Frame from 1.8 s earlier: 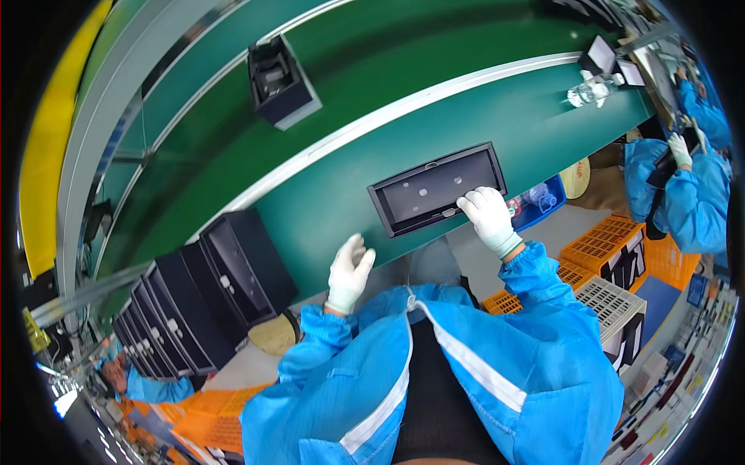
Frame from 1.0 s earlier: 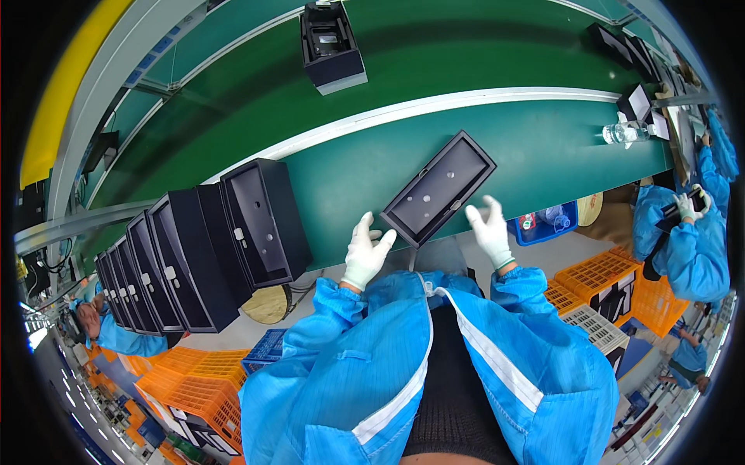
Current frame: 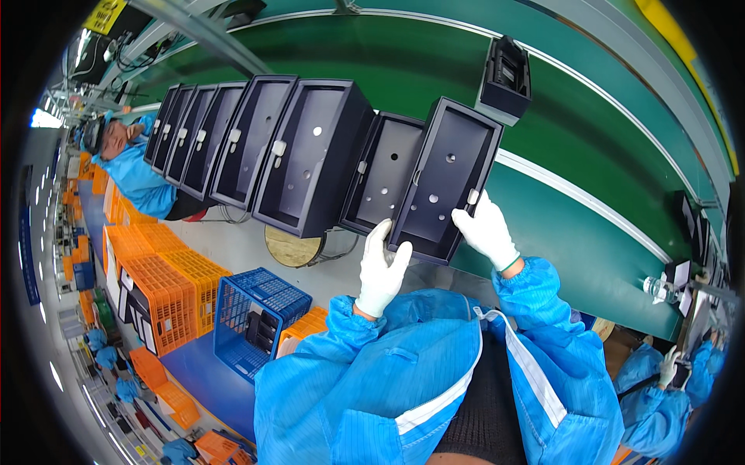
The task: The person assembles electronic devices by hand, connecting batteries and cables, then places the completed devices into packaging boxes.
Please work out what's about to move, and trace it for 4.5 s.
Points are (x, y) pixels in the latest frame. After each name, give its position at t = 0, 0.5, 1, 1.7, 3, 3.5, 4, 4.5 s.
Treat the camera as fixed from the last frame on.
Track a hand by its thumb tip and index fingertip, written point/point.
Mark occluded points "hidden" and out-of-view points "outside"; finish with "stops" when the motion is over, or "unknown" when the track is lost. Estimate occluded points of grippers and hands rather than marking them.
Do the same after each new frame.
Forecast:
black insert tray with holes: (448, 180) (398, 168) (382, 175) stops
left hand: (408, 247)/(388, 221) (387, 256)/(350, 229) (390, 277)/(372, 264) (391, 354)/(394, 354) (150, 293)/(138, 299) (151, 289)/(136, 299) (356, 318)/(352, 319) (367, 317)/(368, 317)
right hand: (456, 213)/(468, 196) (415, 188)/(441, 155) (468, 221)/(472, 234) (372, 241)/(390, 245) (452, 212)/(463, 225) (462, 221)/(475, 232) (464, 220)/(477, 234) (444, 198)/(458, 207)

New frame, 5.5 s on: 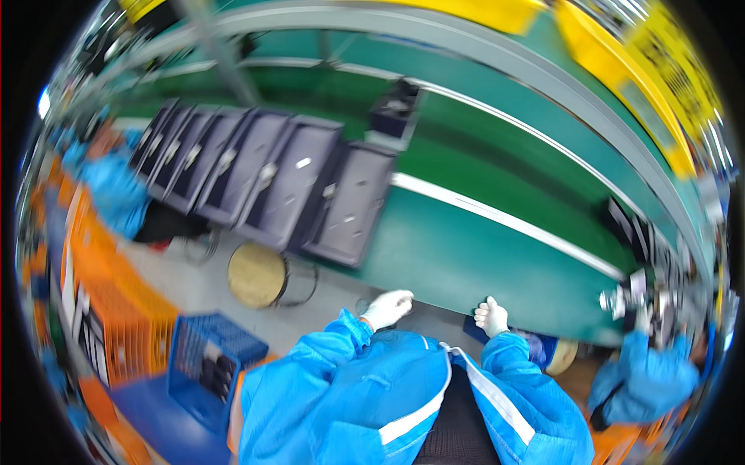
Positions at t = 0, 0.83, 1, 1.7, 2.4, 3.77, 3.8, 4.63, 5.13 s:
left hand: (408, 304)/(409, 295) (371, 266)/(367, 249) (371, 266)/(368, 249) (374, 266)/(367, 252) (380, 267)/(375, 251) unknown
right hand: (486, 294)/(482, 306) (475, 296)/(472, 312) (477, 295)/(480, 314) (609, 258)/(607, 261) (483, 289)/(471, 296) stops

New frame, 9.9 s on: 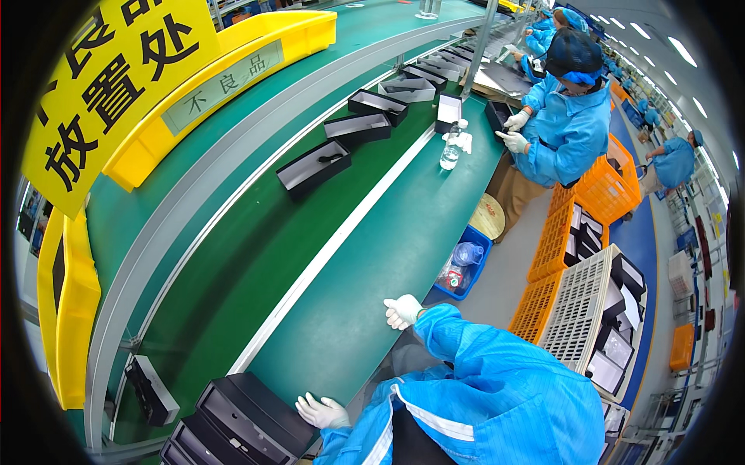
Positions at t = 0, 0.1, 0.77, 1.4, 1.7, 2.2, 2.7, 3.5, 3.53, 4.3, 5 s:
black box with white lining and cable: (313, 169) (313, 169) (313, 169) (313, 169) (308, 163) (339, 166) (349, 171) (428, 169) (429, 169) (438, 159) (438, 159)
black box with white lining, cable and paper roll: (357, 129) (357, 129) (357, 129) (357, 129) (357, 129) (357, 129) (369, 145) (453, 155) (455, 154) (437, 139) (437, 139)
black box with white lining and cable: (377, 106) (377, 106) (377, 106) (377, 106) (377, 106) (377, 106) (377, 106) (377, 106) (377, 106) (391, 101) (469, 113)
left hand: (322, 400)/(306, 396) (322, 399)/(306, 395) (323, 399)/(307, 394) (331, 380)/(307, 383) (355, 359)/(320, 364) unknown
right hand: (385, 300)/(388, 315) (384, 300)/(387, 315) (386, 300)/(388, 315) (358, 256)/(361, 258) (321, 180)/(318, 172) (350, 187)/(356, 184) (368, 178)/(366, 177) (452, 179)/(453, 175) (452, 178)/(454, 173) (369, 155)/(371, 149) (459, 142)/(459, 131)

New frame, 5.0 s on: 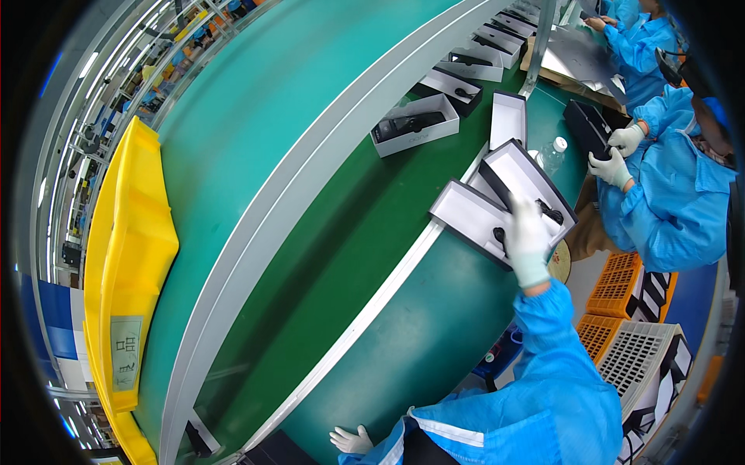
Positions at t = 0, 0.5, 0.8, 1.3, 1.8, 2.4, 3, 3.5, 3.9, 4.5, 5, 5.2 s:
black insert tray with holes: (272, 452) (272, 452) (272, 452) (272, 452) outside (323, 432) (314, 450) outside stops
white box with plastic bag: (414, 126) (414, 128) (362, 200) (332, 428) (323, 456) outside outside stops
dark handheld payment terminal: (410, 124) (409, 127) (361, 196) (342, 409) (343, 413) (339, 436) (339, 405) outside outside outside outside outside
dark battery cover: hidden hidden hidden hidden hidden hidden hidden (348, 455) (328, 455) (334, 456) (351, 421) (350, 427)
left hand: (357, 427)/(335, 428) (362, 429)/(341, 430) (365, 430)/(340, 433) (360, 442)/(335, 441) outside (369, 453)/(359, 451) (380, 448)/(357, 438) (315, 436)/(331, 420) (295, 435)/(310, 422) (303, 439)/(314, 429) (295, 449)/(305, 439) (286, 454)/(303, 442)
right hand: (510, 215)/(512, 197) (399, 148)/(397, 142) (355, 222)/(357, 222) (364, 418)/(365, 415) (399, 404)/(393, 396) (365, 419)/(358, 405) (361, 392)/(352, 374) (325, 455)/(317, 427) outside/(338, 447) (354, 464)/(342, 443) (359, 425)/(357, 417) (365, 443)/(371, 436)

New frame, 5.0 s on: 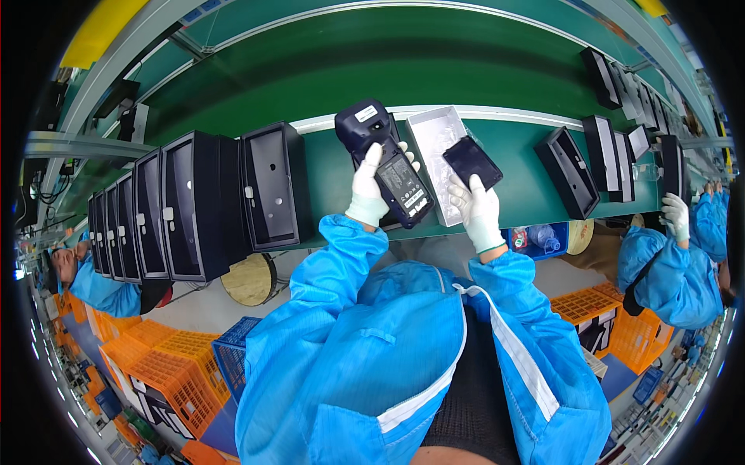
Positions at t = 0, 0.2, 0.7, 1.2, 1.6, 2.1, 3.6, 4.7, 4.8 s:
black insert tray with holes: (390, 221) (390, 221) (390, 221) (390, 221) (390, 221) (388, 170) (404, 57) (388, 52) (388, 52)
white box with plastic bag: (445, 164) (445, 164) (445, 164) (445, 164) (445, 164) (452, 169) (407, 110) (389, 94) (389, 94)
dark handheld payment terminal: (385, 163) (377, 167) (385, 181) (359, 186) (383, 172) (387, 168) (403, 53) (387, 44) (387, 44)
dark battery cover: (471, 164) (465, 169) (449, 167) (449, 167) (449, 167) (448, 165) hidden hidden hidden
flat black battery with label: (402, 184) (395, 184) (397, 190) (437, 172) (448, 175) (450, 173) hidden hidden hidden
left hand: (373, 145)/(398, 144) (355, 142)/(400, 142) (365, 148)/(410, 157) (359, 167)/(360, 163) (372, 167)/(357, 149) (366, 170)/(365, 178) (372, 237)/(365, 225) (309, 234)/(282, 224) (309, 231)/(282, 218)
right hand: (476, 174)/(466, 170) (453, 201)/(445, 204) (415, 214)/(414, 188) (449, 188)/(446, 176) (415, 209)/(413, 199) (486, 197)/(497, 187) (422, 111)/(413, 110) (459, 206)/(451, 202) (459, 207)/(452, 202)

